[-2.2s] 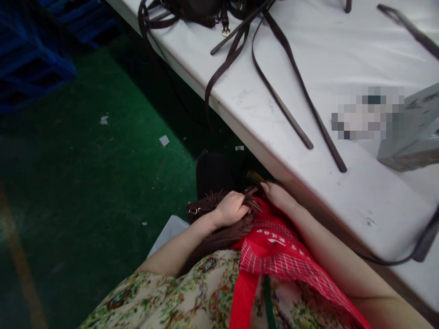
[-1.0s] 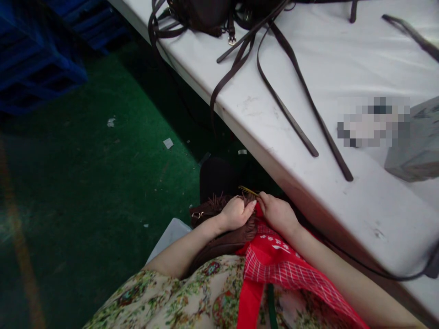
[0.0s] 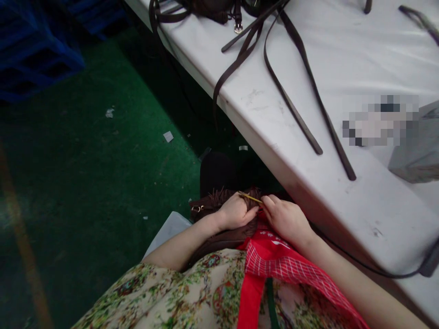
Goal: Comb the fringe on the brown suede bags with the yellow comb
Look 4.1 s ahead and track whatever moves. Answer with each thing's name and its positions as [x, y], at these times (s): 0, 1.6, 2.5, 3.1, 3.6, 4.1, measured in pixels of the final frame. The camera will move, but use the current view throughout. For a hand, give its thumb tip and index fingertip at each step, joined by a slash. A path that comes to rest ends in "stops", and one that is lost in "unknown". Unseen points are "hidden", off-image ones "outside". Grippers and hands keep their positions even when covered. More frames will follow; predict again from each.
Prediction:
yellow comb: [251, 198] [256, 198] [265, 199] [268, 190] [256, 193] [255, 194]
right hand: [263, 205]/[265, 207] [265, 206]/[267, 207] [274, 210]/[272, 213] [276, 201]/[277, 209] [267, 203]/[268, 208] [267, 203]/[267, 206]

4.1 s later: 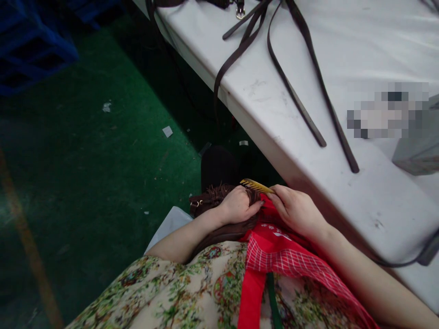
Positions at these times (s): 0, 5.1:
long brown strap: [247, 17] [315, 26]
left hand: [263, 203]/[251, 208] [277, 157]/[266, 161]

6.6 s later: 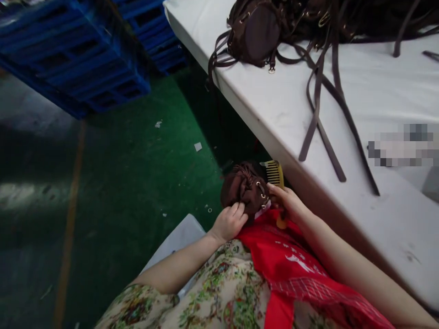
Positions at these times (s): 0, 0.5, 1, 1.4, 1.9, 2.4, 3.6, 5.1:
yellow comb: [276, 179] [247, 206] [287, 152] [269, 168] [256, 191] [293, 183] [283, 191] hidden
brown suede fringed bag: [244, 189] [217, 188] [241, 202] [234, 206] [248, 220] [249, 219] [244, 201] [244, 203]
left hand: [244, 218]/[243, 218] [186, 158]/[199, 156] [256, 178]/[246, 175] [223, 176]/[228, 174] [239, 221]/[254, 203] [214, 184]/[209, 160] [272, 175]/[261, 184] [282, 210]/[269, 221]
right hand: [265, 186]/[267, 191] [255, 215]/[244, 212] [276, 174]/[280, 164] [254, 185]/[252, 180] [253, 214]/[252, 197] [286, 210]/[274, 200] [279, 202]/[268, 202] [293, 200]/[292, 209]

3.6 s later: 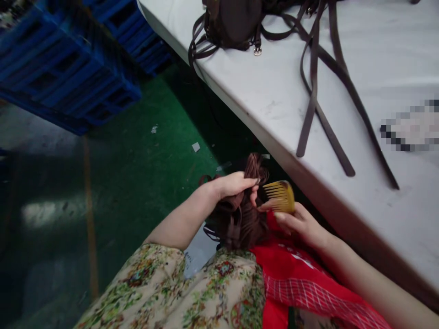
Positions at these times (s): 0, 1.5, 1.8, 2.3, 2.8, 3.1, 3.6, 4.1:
yellow comb: [281, 197] hidden [293, 192] [270, 199] [275, 199] [280, 198] [275, 195] hidden
left hand: [265, 182]/[256, 192] [283, 217]/[271, 229] [281, 222]/[268, 227] [275, 209]/[266, 222] [277, 215]/[267, 228] [278, 215]/[270, 226] [278, 215]/[272, 226] [281, 231]/[283, 233]
right hand: [277, 213]/[266, 210] [297, 200]/[297, 208] [300, 204]/[298, 209] [283, 209]/[282, 210] [295, 199]/[296, 209] [290, 209]/[293, 218] [285, 205]/[289, 207] unknown

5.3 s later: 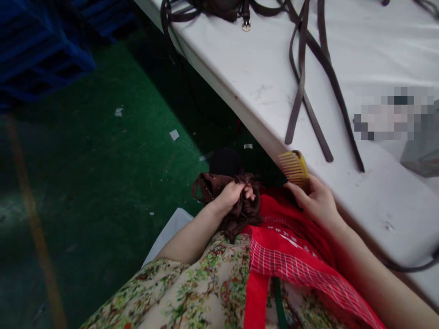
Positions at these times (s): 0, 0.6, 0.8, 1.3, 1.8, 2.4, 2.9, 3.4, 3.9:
yellow comb: hidden [239, 206] [255, 191] [291, 159] [265, 183] [256, 186] [268, 174] [315, 186] [309, 175]
left hand: [251, 181]/[247, 193] [246, 170]/[244, 182] [251, 173]/[254, 184] [250, 177]/[249, 180] [249, 177]/[248, 181] [249, 171]/[248, 172] unknown

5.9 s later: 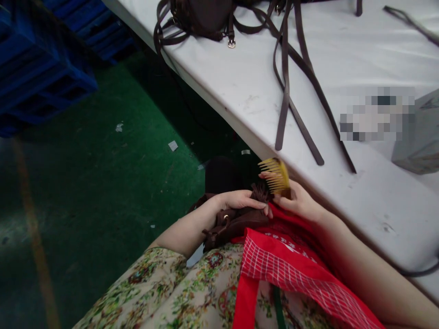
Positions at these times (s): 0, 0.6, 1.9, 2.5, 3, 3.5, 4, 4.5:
yellow comb: [277, 178] [259, 180] hidden [256, 196] [260, 192] [259, 196] [258, 200] [267, 179]
brown suede fringed bag: [233, 222] [231, 226] [226, 218] [224, 217] [220, 216] [218, 215] [218, 215] [213, 220]
left hand: [268, 209]/[267, 216] [266, 214]/[263, 223] [267, 208]/[259, 220] [267, 214]/[259, 224] [269, 208]/[262, 221] [266, 212]/[260, 222] [263, 216]/[258, 223] [259, 221]/[250, 224]
right hand: [274, 203]/[260, 183] [266, 195]/[261, 189] unknown

